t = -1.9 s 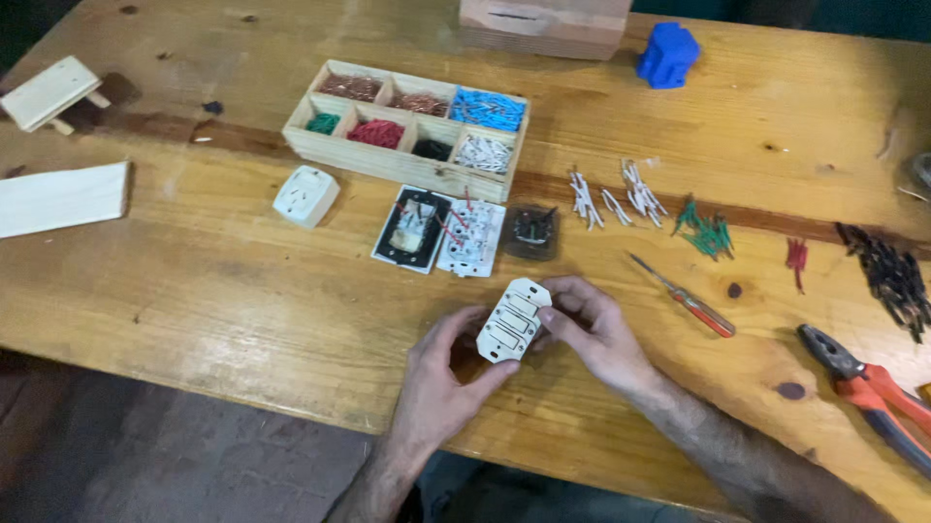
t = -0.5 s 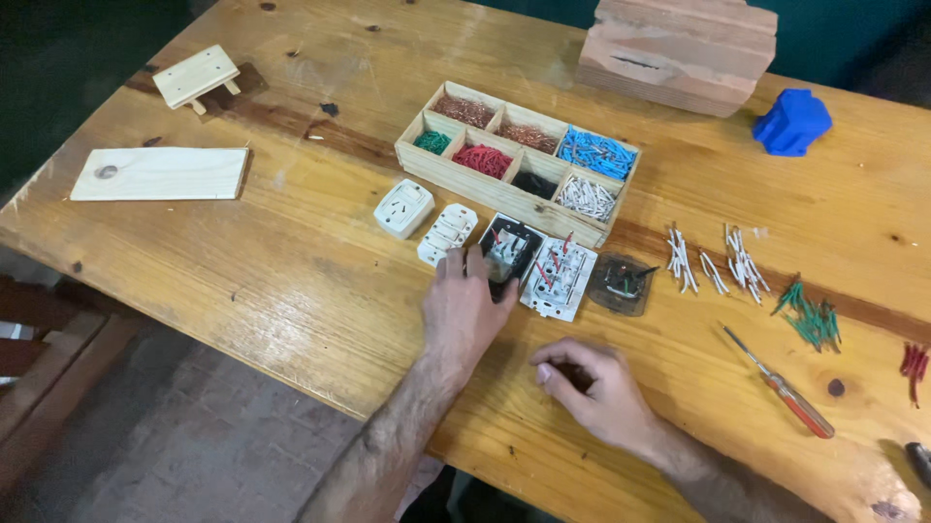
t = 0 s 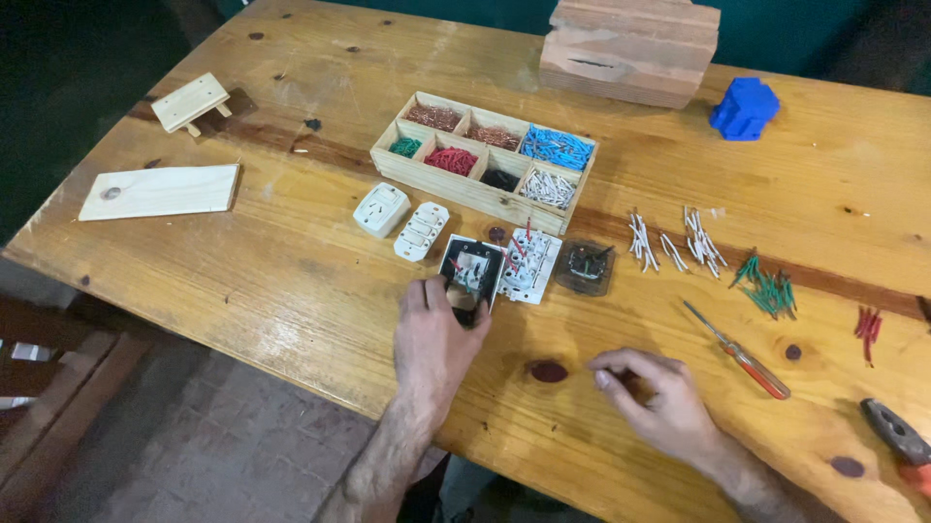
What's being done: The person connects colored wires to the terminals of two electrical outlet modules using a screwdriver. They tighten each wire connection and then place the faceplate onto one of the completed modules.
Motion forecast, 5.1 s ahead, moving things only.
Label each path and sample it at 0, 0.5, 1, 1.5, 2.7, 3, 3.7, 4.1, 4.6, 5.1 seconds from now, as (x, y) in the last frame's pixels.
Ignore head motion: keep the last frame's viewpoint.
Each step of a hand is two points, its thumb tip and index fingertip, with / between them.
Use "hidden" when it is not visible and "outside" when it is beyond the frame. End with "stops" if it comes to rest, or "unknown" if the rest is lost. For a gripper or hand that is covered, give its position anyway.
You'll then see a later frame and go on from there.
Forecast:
white outlet faceplate with black back: (470, 275) (660, 371) (704, 370) (685, 363) stops
orange-handled screwdriver: (739, 353) (777, 368) (749, 350) (750, 381) (734, 386) stops
left hand: (485, 302)/(439, 282) (651, 406)/(607, 367) (687, 407)/(645, 341) (656, 380)/(669, 352) (659, 375)/(680, 348) (660, 373)/(682, 348) (660, 375)/(678, 348) (654, 377)/(673, 349) (662, 374)/(679, 347) (662, 375)/(676, 348)
right hand: (598, 377)/(590, 368) (742, 371)/(746, 361) (776, 366)/(783, 345) (790, 388)/(775, 372) (752, 385)/(750, 380) (752, 385)/(753, 387) (746, 388)/(752, 380) (735, 395)/(753, 383) stops

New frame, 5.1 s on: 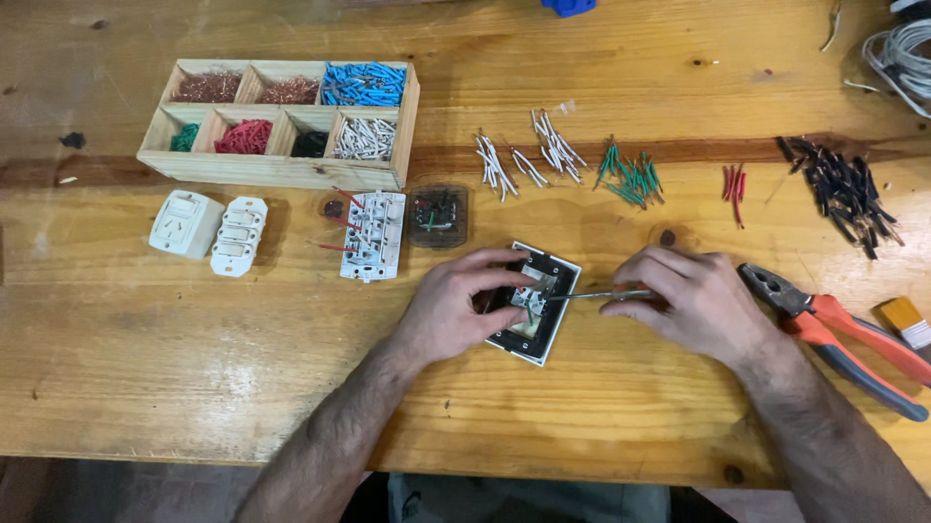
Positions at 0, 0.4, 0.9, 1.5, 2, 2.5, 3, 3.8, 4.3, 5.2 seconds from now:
orange-handled screwdriver: (611, 295) (615, 291) (631, 271) (604, 301) (603, 306) (602, 307) (596, 307) (598, 304) (606, 297) (609, 293)
left hand: (528, 314)/(534, 281) (534, 325)/(505, 266) (533, 335)/(522, 260) (534, 321)/(517, 253) (535, 325)/(529, 291) (537, 324)/(533, 293) (538, 323)/(534, 292) (537, 326)/(530, 285) (521, 313)/(528, 302) (520, 298)/(527, 284)
right hand: (607, 308)/(617, 290) (607, 306)/(621, 280) (624, 285)/(636, 263) (608, 310)/(608, 304) (603, 322)/(600, 304) (594, 324)/(599, 307) (589, 324)/(602, 304) (592, 318)/(605, 299) (603, 308)/(614, 292) (604, 304)/(613, 284)

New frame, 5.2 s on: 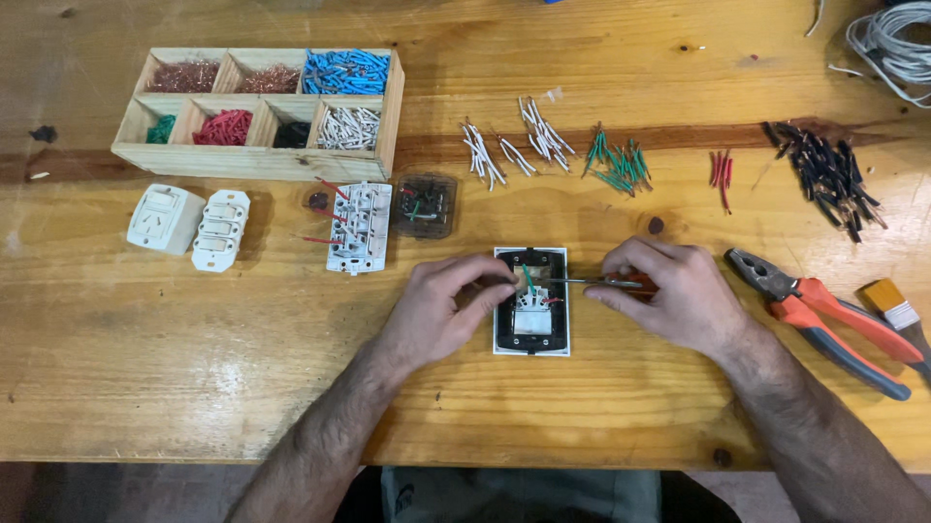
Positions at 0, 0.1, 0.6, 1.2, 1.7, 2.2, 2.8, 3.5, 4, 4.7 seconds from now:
orange-handled screwdriver: (599, 282) (599, 282) (596, 281) (604, 287) (602, 286) (610, 281) (607, 294) stops
short green wire: (528, 278) (528, 278) (530, 277) (525, 271) (541, 245) (555, 221) stops
short black wire: (508, 282) (505, 276) hidden hidden (539, 211) (548, 209) stops
left hand: (510, 289)/(517, 275) (507, 289)/(507, 272) (538, 284)/(539, 262) (532, 276)/(529, 267) (545, 223)/(558, 183) (543, 243)/(560, 218) (537, 325)/(542, 285) stops
right hand: (594, 294)/(603, 273) (593, 292)/(604, 273) (593, 292)/(601, 274) (592, 297)/(608, 286) (594, 297)/(602, 279) (603, 289)/(612, 274) (602, 303)/(617, 298) (602, 302)/(618, 298) (600, 293)/(626, 301) (606, 287)/(626, 304)

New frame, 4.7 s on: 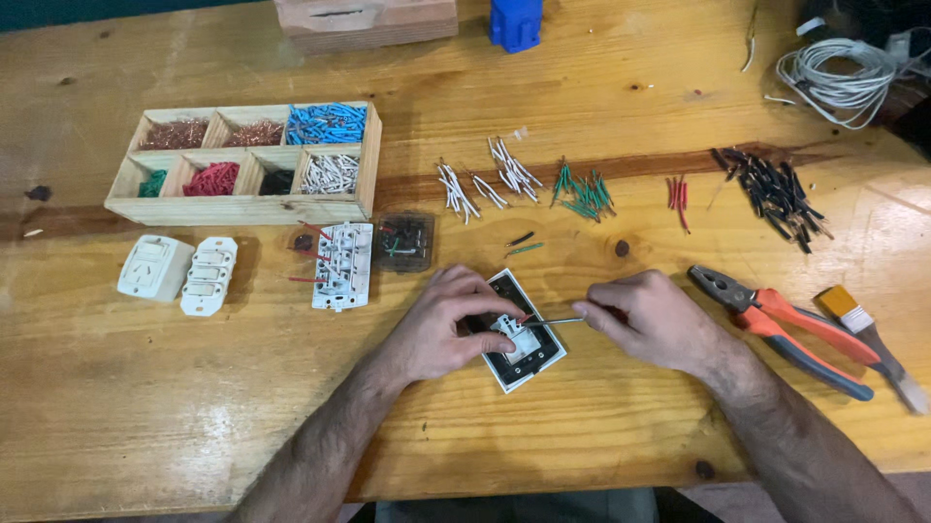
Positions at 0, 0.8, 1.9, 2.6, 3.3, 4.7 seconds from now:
orange-handled screwdriver: (582, 318) (583, 317) (596, 278) (586, 287) (582, 250) (581, 268)
short red wire: (527, 317) (527, 317) (528, 308) (523, 300) (526, 262) (509, 240)
left hand: (517, 350)/(519, 314) (515, 349)/(520, 313) (520, 331)/(517, 300) (493, 299)/(498, 303) (497, 269)/(499, 265) (513, 372)/(518, 297)
right hand: (580, 309)/(600, 323) (580, 333)/(582, 313) (540, 302)/(541, 298) (540, 306)/(544, 302) (539, 274)/(541, 269) (559, 282)/(562, 269)

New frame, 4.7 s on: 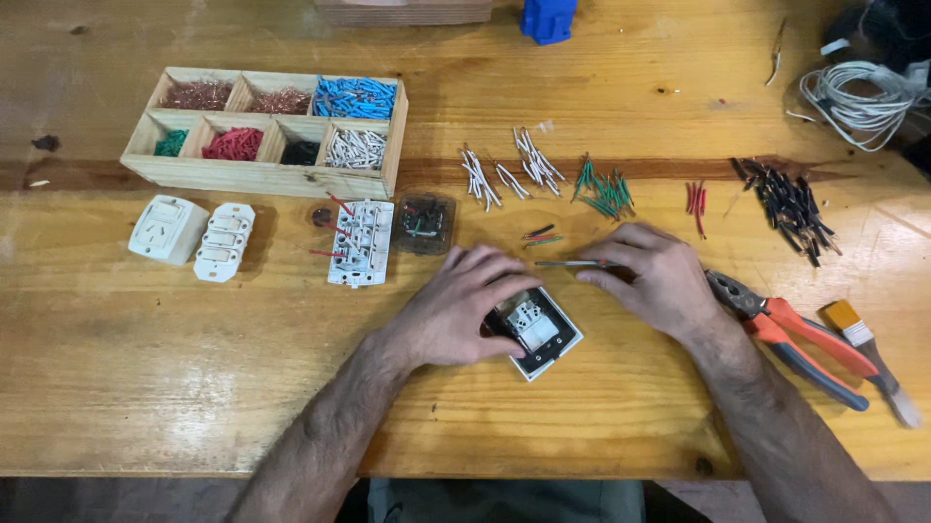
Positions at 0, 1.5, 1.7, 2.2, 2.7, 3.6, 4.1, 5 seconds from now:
white outlet faceplate with black back: (529, 321) (554, 262) (546, 275) (390, 302) (270, 283) (286, 250) stops
white switch module with red wires: (361, 243) (361, 243) (361, 243) (361, 243) (361, 243) (361, 243) (364, 247) (401, 300)
left hand: (530, 359)/(538, 286) (527, 284)/(519, 274) (518, 306)/(506, 290) (354, 352)/(337, 313) (234, 316)/(222, 295) (226, 295)/(210, 278) (346, 319)/(343, 300) (329, 358)/(316, 321)
right hand: (578, 275)/(583, 262) (558, 288)/(576, 304) (549, 295)/(565, 311) (404, 329)/(409, 340) (289, 316)/(299, 330) (316, 324)/(322, 348) (377, 297)/(386, 249) (398, 340)/(405, 266)

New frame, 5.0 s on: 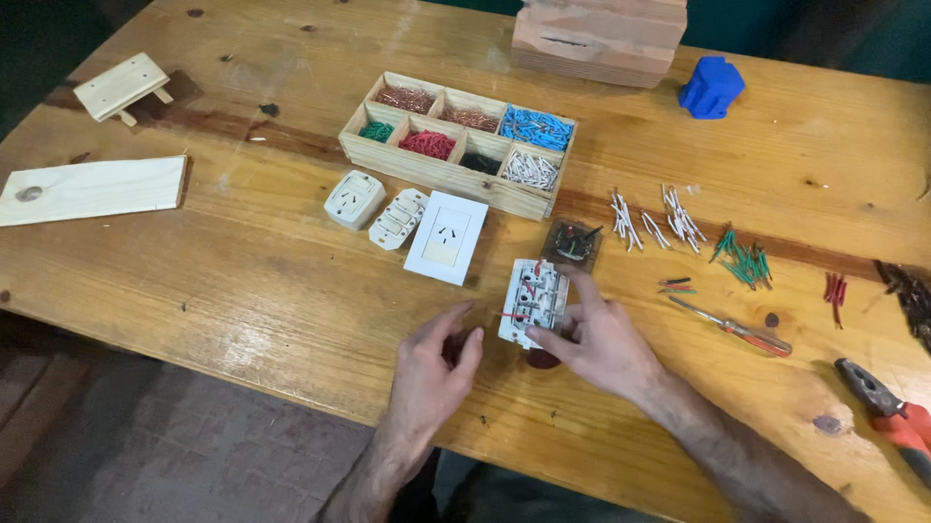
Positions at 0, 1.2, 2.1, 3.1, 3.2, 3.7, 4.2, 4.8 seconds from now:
orange-handled screwdriver: (730, 327) (730, 327) (731, 362) (707, 362) stops
white switch module with red wires: (534, 304) (647, 331) (648, 323) stops
left hand: (481, 334)/(472, 300) (657, 372)/(650, 281) (646, 359)/(653, 283) stops
right hand: (532, 337)/(550, 275) (657, 381)/(670, 303) (749, 371)/(746, 354) (709, 373)/(719, 351) (709, 370)/(720, 352) (701, 367)/(714, 358) stops

